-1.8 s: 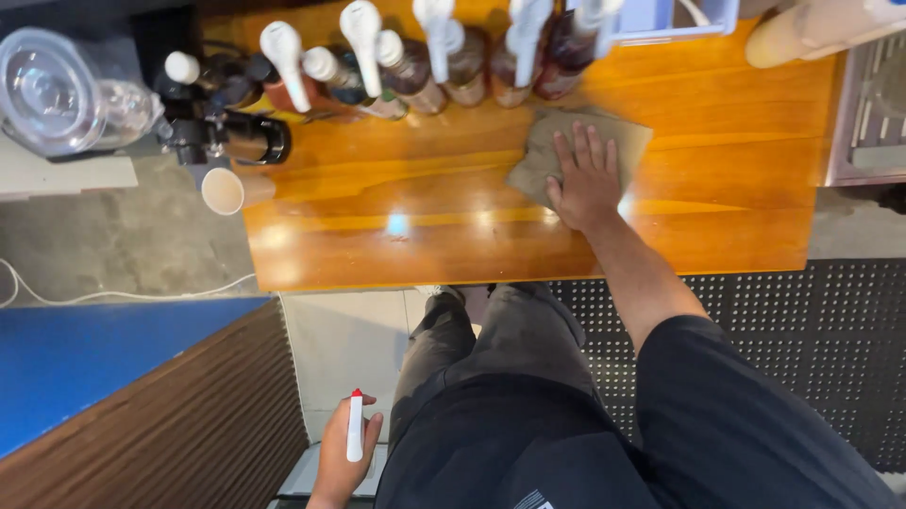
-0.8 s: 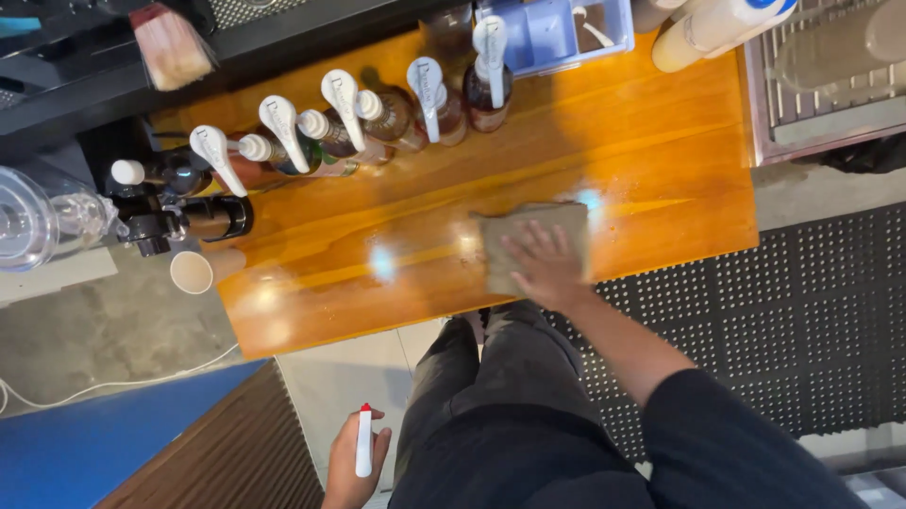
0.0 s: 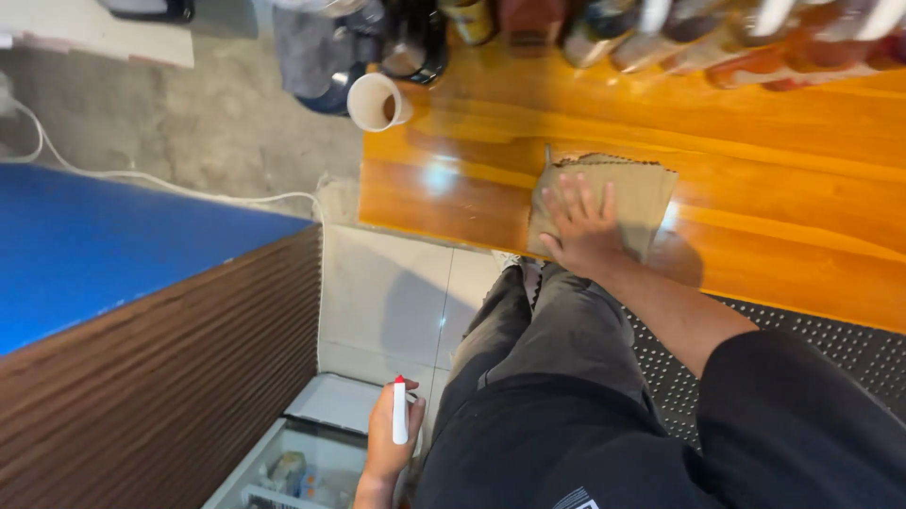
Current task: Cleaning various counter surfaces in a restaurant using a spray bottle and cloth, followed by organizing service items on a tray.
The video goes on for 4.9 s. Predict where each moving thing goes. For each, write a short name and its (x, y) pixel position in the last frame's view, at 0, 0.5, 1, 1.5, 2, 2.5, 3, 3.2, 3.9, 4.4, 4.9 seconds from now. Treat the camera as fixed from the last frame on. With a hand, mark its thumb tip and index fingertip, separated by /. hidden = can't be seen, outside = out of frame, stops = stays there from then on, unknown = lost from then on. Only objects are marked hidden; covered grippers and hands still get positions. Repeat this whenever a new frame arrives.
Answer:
tan cleaning cloth: (606, 208) (477, 187) (396, 175) (504, 198) (712, 240) outside outside outside (873, 134) (796, 262) outside
white spray bottle with red nozzle: (399, 410) (375, 437) (363, 443) (374, 404) (495, 380) (636, 370) (618, 400) (611, 410) (629, 420) (665, 381) (664, 377)
left hand: (420, 402)/(418, 391) (392, 423)/(390, 414) (380, 427)/(377, 415) (396, 397)/(394, 383) (518, 376)/(515, 362) (658, 369)/(652, 351) (643, 391)/(630, 377) (634, 398)/(622, 383) (652, 406)/(641, 391) (692, 373)/(675, 358) (692, 369)/(674, 354)
right hand: (542, 237)/(545, 191) (425, 222)/(413, 184) (342, 207)/(326, 168) (457, 225)/(453, 180) (652, 261)/(665, 219) (864, 297)/(892, 255) outside outside (802, 141)/(847, 87) (760, 303)/(752, 272) outside

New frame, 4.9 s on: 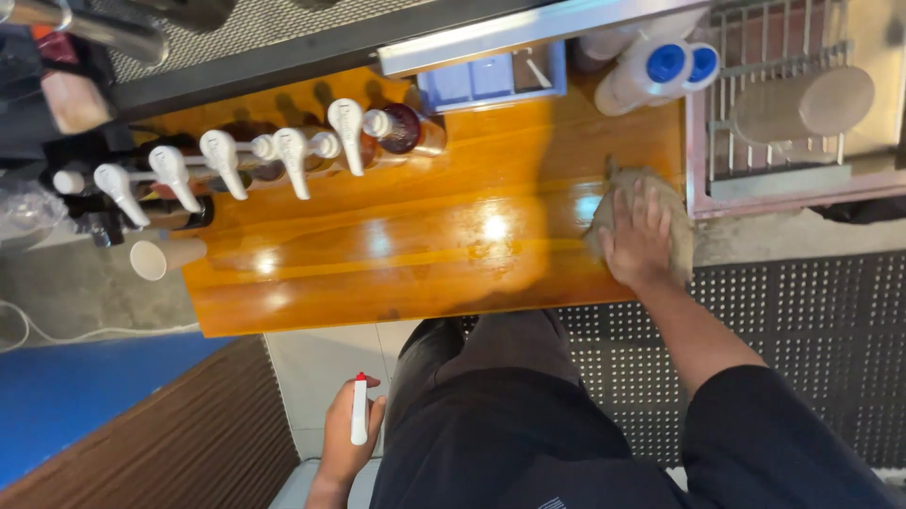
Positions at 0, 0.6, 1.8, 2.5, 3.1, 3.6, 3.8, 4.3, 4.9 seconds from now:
tan cleaning cloth: (643, 226) (604, 252) (269, 324) outside outside outside outside outside outside
white spray bottle with red nozzle: (360, 410) (346, 462) outside outside outside outside outside outside outside
left hand: (381, 397)/(378, 387) (361, 446)/(359, 436) outside outside outside outside outside outside outside
right hand: (602, 230)/(619, 190) (560, 262)/(576, 224) (269, 348)/(239, 330) outside outside outside outside outside outside

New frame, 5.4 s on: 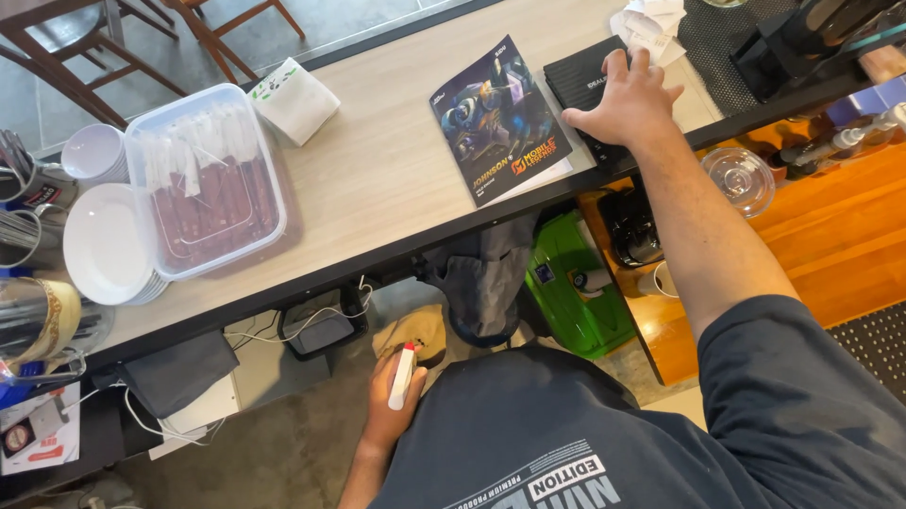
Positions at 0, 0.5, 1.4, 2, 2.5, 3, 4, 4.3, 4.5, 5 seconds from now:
tan cleaning cloth: (412, 334) (407, 336) (430, 350) (514, 319) (533, 339) (530, 333) (427, 355) (411, 364) (410, 360) (426, 346)
white spray bottle with red nozzle: (402, 376) (396, 379) (404, 387) (496, 356) (526, 384) (519, 374) (415, 397) (400, 404) (398, 398) (408, 380)
notebook with dark illustrated cover: (501, 122) (501, 122) (501, 122) (501, 122) (501, 122) (501, 122) (482, 127) (481, 130) (478, 123) (471, 137)
black digital scale: (595, 93) (595, 97) (703, 213) (757, 271) (709, 247) (712, 247) (709, 255) stops
left hand: (423, 367)/(422, 355) (417, 371)/(417, 357) (426, 385)/(428, 366) (516, 352)/(513, 335) (543, 374)/(536, 359) (538, 367)/(532, 351) (437, 391)/(435, 380) (420, 397)/(419, 381) (419, 394)/(421, 376) (425, 380)/(433, 362)
right hand: (564, 113)/(608, 72) (561, 113)/(624, 54) unknown

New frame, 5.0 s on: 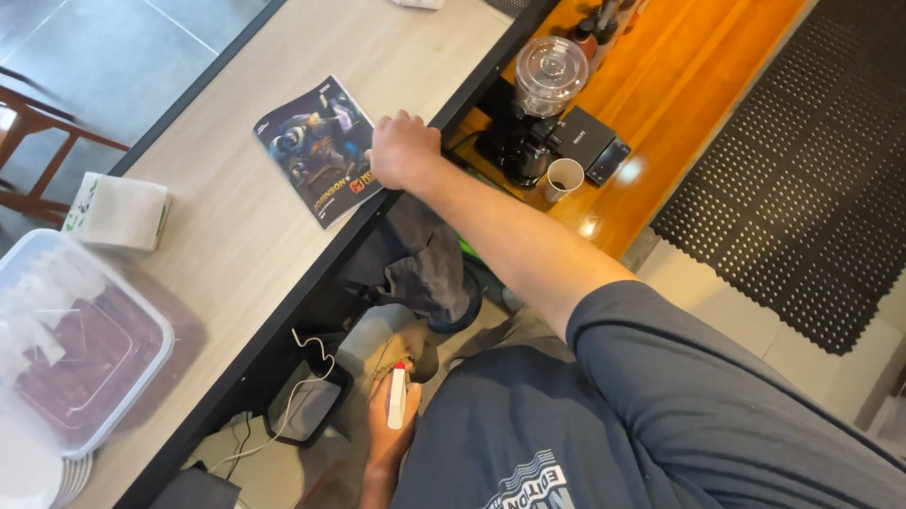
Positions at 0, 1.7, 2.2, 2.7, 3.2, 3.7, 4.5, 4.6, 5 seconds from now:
tan cleaning cloth: (396, 356) hidden hidden hidden (444, 297) (492, 277) (449, 375) (431, 401) outside
white spray bottle with red nozzle: (398, 396) hidden hidden hidden (433, 339) (499, 317) (479, 396) (464, 424) outside
notebook with dark illustrated cover: (320, 150) (367, 153) (375, 155) (433, 176) (725, 122) (686, 127) (520, 246) (493, 269) (365, 408)
right hand: (358, 153)/(386, 139) (406, 172)/(408, 173) (394, 192)/(398, 193) (472, 212)/(465, 205) (729, 175)/(719, 163) (701, 163)/(695, 156) (559, 244)/(555, 248) (532, 266)/(531, 268) (396, 411)/(392, 406)

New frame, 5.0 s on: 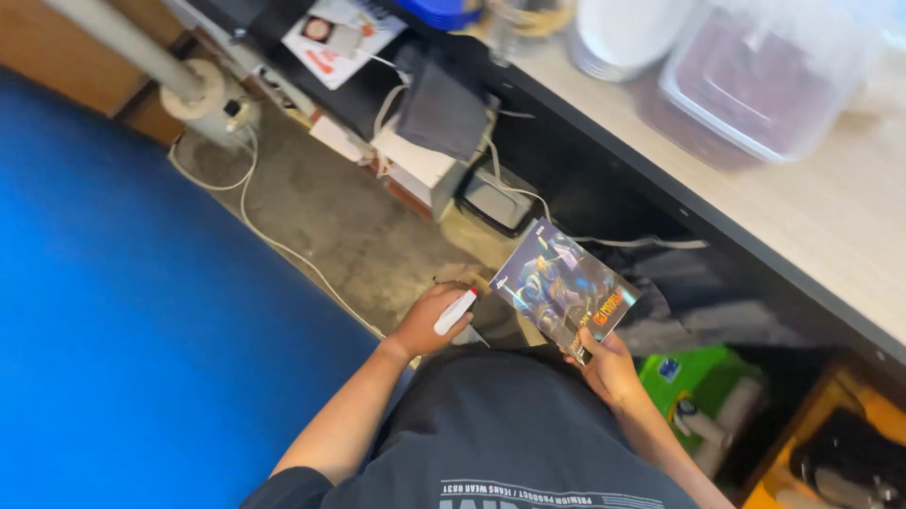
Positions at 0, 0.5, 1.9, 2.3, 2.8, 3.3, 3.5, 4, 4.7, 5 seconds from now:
tan cleaning cloth: (460, 279) (338, 180) outside outside (148, 9) (165, 14) (189, 26) (272, 74) (301, 80) (258, 59)
white spray bottle with red nozzle: (456, 311) (337, 217) (111, 17) (98, 15) (114, 28) (131, 28) (157, 36) (246, 71) (270, 99) (235, 83)
notebook with dark illustrated cover: (563, 290) (461, 201) (285, 0) outside outside stops
blue plastic tray: (442, 11) (442, 11) (442, 11) (442, 11) (442, 11) (442, 11) (442, 11) outside outside outside
left hand: (470, 316)/(472, 295) (354, 213)/(352, 198) (124, 20)/(136, 13) (114, 21)/(129, 11) (126, 33)/(145, 28) (143, 35)/(160, 32) (166, 45)/(184, 43) (251, 84)/(265, 79) (286, 110)/(296, 96) (249, 88)/(257, 79)
right hand: (575, 328)/(574, 322) (476, 224)/(478, 219) (274, 18)/(275, 25) outside outside outside (350, 35)/(351, 39) outside outside outside

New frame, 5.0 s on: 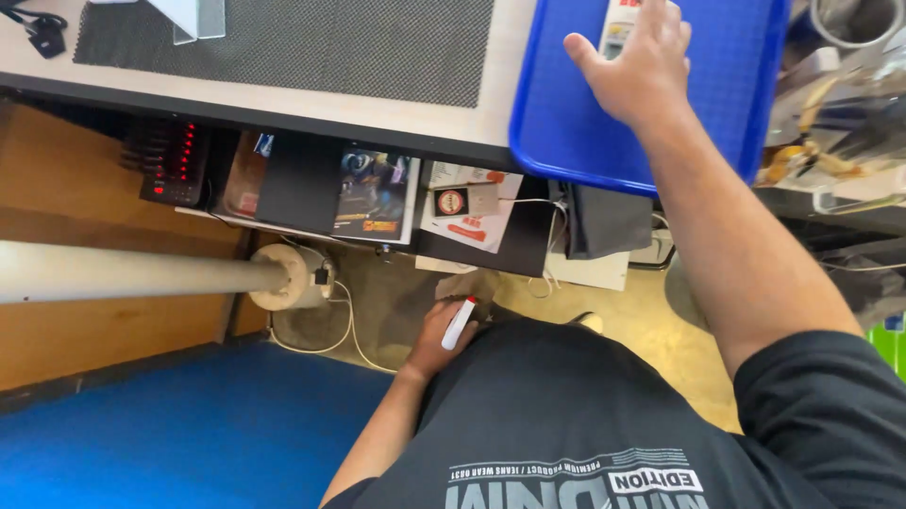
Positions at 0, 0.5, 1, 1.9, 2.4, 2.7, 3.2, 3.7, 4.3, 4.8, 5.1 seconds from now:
tan cleaning cloth: (464, 288) (424, 280) (410, 287) (470, 286) (557, 285) (546, 287) (493, 281) (471, 273) (497, 268) (509, 268) (495, 261)
white spray bottle with red nozzle: (459, 324) (410, 315) (395, 323) (448, 315) (537, 316) (529, 322) (476, 315) (457, 306) (476, 300) (480, 294) (464, 289)
white remote control: (620, 25) (665, 54) (481, 252) (479, 234) stops
clear pitcher of wrapped straws: (835, 127) (835, 127) (835, 127) (835, 127) (850, 114) (874, 131) (849, 68) (577, 86) (560, 81) stops
left hand: (475, 323)/(473, 308) (424, 315)/(427, 301) (410, 327)/(411, 308) (462, 320)/(469, 303) (555, 321)/(558, 304) (547, 324)/(549, 305) (494, 316)/(496, 298) (474, 308)/(476, 290) (496, 301)/(498, 285) (499, 297)/(506, 282) (483, 293)/(491, 279)
right hand: (578, 43)/(641, 2) (647, 50)/(668, 41) (493, 278)/(485, 238) (770, 250)/(776, 247) (900, 168)/(849, 186) outside outside (644, 95)/(653, 133) outside outside outside

